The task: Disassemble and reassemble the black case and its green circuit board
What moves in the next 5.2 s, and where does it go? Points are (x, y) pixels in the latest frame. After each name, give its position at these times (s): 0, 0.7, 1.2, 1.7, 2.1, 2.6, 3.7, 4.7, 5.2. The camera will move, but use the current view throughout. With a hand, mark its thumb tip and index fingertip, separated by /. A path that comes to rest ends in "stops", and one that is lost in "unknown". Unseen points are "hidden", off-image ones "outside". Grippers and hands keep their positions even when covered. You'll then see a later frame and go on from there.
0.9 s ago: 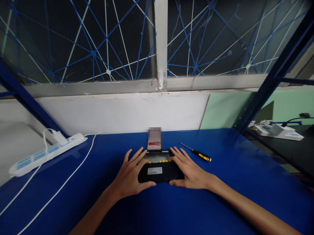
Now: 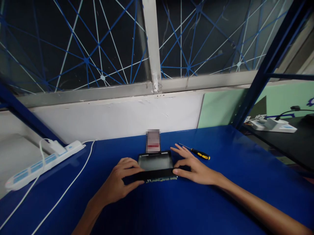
black case panel with green circuit board: (157, 175) (165, 184) stops
black and yellow screwdriver: (197, 153) (197, 153) (196, 150) (185, 137) (181, 150) (181, 151) (177, 153) stops
left hand: (143, 180)/(146, 174) (148, 173)/(152, 174) (148, 170)/(150, 169) (175, 152)/(176, 146) (178, 167)/(179, 168) (178, 168)/(180, 171) stops
right hand: (175, 175)/(175, 172) (180, 170)/(179, 171) (197, 152)/(200, 152) (181, 139)/(183, 139) (175, 153)/(182, 153) (175, 155)/(184, 155) (175, 160)/(176, 156) (173, 161)/(172, 153) (174, 160)/(173, 152)

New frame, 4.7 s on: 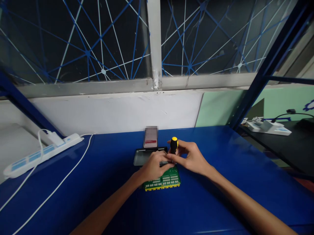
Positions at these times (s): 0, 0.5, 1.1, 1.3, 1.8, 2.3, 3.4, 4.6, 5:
black and yellow screwdriver: (173, 148) (174, 148) (174, 148) (174, 148) (174, 148) (174, 149) (175, 149) (193, 130) (194, 131)
left hand: (174, 165)/(175, 166) (174, 165)/(176, 167) (173, 165)/(176, 167) (174, 165)/(175, 166) (174, 165)/(176, 166) (173, 166)/(175, 168) (174, 165)/(176, 167) (176, 156)/(177, 156) (178, 151)/(180, 151)
right hand: (169, 156)/(168, 149) (170, 155)/(169, 147) (170, 155)/(169, 150) (169, 156)/(171, 152) (170, 155)/(171, 151) (169, 156)/(170, 151) (169, 155)/(168, 150) (188, 134)/(189, 135) (188, 134)/(189, 136)

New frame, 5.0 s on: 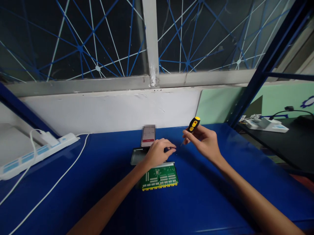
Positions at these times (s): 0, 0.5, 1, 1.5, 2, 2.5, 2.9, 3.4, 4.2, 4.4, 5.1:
black and yellow screwdriver: (191, 129) (166, 152) (162, 158) (160, 161) (164, 158) (163, 161) (163, 163) (163, 161) stops
left hand: (175, 150)/(178, 149) (161, 168)/(163, 167) (155, 194)/(162, 174) (156, 193)/(162, 173) (162, 179)/(163, 173) (166, 175)/(163, 180) (166, 175)/(160, 182) (167, 176)/(161, 180) (166, 176)/(159, 179) stops
right hand: (185, 133)/(186, 135) (161, 160)/(165, 162) (156, 168)/(163, 170) (156, 172)/(164, 173) (161, 168)/(163, 167) (161, 170)/(164, 170) stops

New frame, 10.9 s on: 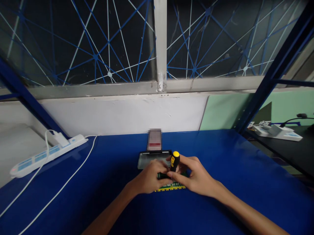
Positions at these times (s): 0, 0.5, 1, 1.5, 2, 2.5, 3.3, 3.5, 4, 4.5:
black and yellow screwdriver: (174, 164) (173, 161) (182, 151) (207, 131) (192, 140) (162, 148) (161, 152) (160, 152) (160, 155) (156, 157)
left hand: (174, 182)/(168, 184) (174, 181)/(171, 182) (174, 176)/(173, 177) (190, 159)/(192, 161) (168, 159)/(172, 157) (160, 167)/(162, 167) (160, 168)/(162, 169) (159, 169)/(161, 170) (160, 169)/(161, 172) (161, 169)/(157, 174)
right hand: (170, 175)/(175, 174) (170, 174)/(175, 173) (178, 162)/(176, 154) (200, 137)/(202, 132) (187, 145)/(187, 147) (158, 157)/(160, 158) (157, 159)/(160, 161) (156, 160)/(159, 162) (158, 165)/(159, 162) (156, 166)/(156, 163)

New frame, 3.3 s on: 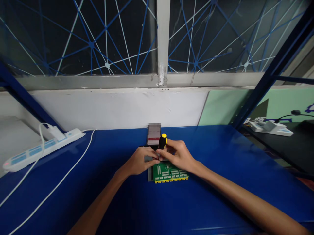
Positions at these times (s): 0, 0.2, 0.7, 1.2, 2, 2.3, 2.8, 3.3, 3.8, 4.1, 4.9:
black and yellow screwdriver: (162, 145) (160, 145) (161, 148) (157, 150) (161, 150) stops
left hand: (160, 161)/(162, 162) (159, 161)/(161, 163) (160, 162)/(161, 164) (161, 162)/(157, 167) (159, 163)/(160, 165) stops
right hand: (158, 152)/(161, 154) (157, 153)/(160, 155) (159, 157)/(160, 155) stops

